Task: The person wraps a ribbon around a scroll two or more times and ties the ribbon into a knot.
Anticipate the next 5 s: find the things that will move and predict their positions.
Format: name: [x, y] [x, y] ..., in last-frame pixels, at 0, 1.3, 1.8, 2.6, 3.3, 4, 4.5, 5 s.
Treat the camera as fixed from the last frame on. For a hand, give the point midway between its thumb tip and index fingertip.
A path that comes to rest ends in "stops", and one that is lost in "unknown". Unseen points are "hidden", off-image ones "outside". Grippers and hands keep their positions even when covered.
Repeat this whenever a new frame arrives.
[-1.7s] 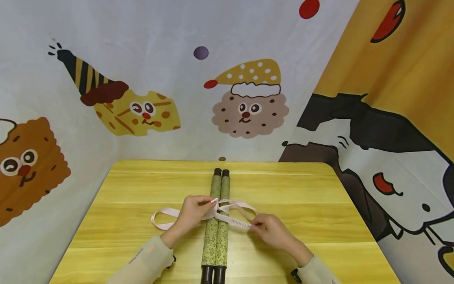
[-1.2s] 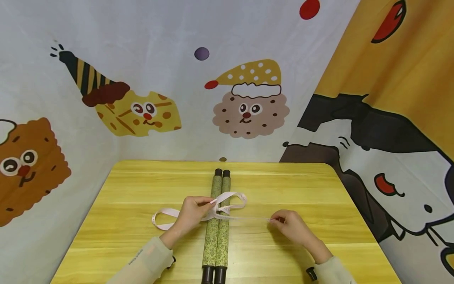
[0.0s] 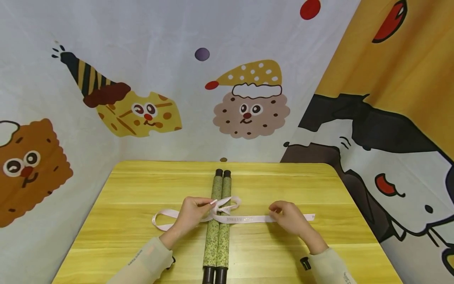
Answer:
right hand: [271, 212] [224, 225] [234, 221] [251, 221] [261, 221] [222, 223] [231, 220] [236, 211]

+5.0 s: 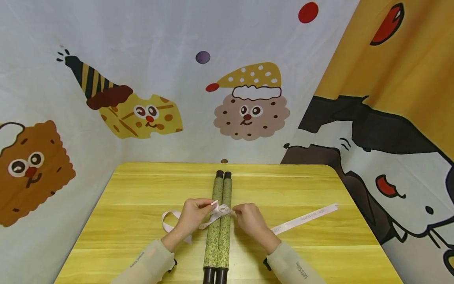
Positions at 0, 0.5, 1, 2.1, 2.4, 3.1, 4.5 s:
right hand: [236, 212] [234, 208] [231, 202] [236, 202] [230, 204] [230, 205] [224, 210]

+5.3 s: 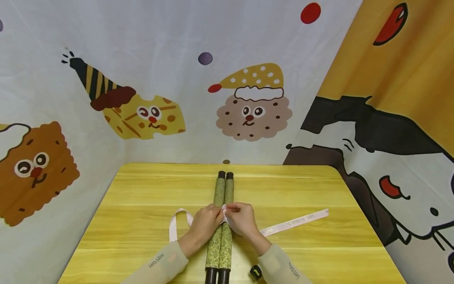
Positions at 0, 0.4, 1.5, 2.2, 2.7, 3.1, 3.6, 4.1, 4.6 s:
left hand: [223, 215] [223, 217] [226, 219] [215, 222] [212, 224] [207, 224] [202, 210] [203, 200] [200, 202]
right hand: [227, 210] [226, 209] [223, 209] [228, 200] [234, 197] [240, 195] [245, 197] [247, 198] [252, 199]

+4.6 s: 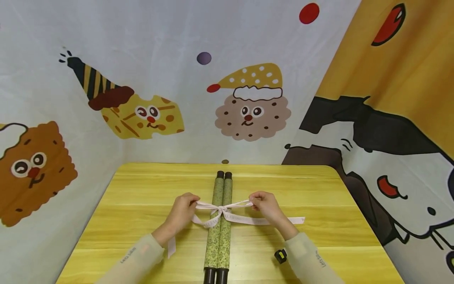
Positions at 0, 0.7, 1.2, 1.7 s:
right hand: [251, 199] [254, 207] [253, 210] [256, 212]

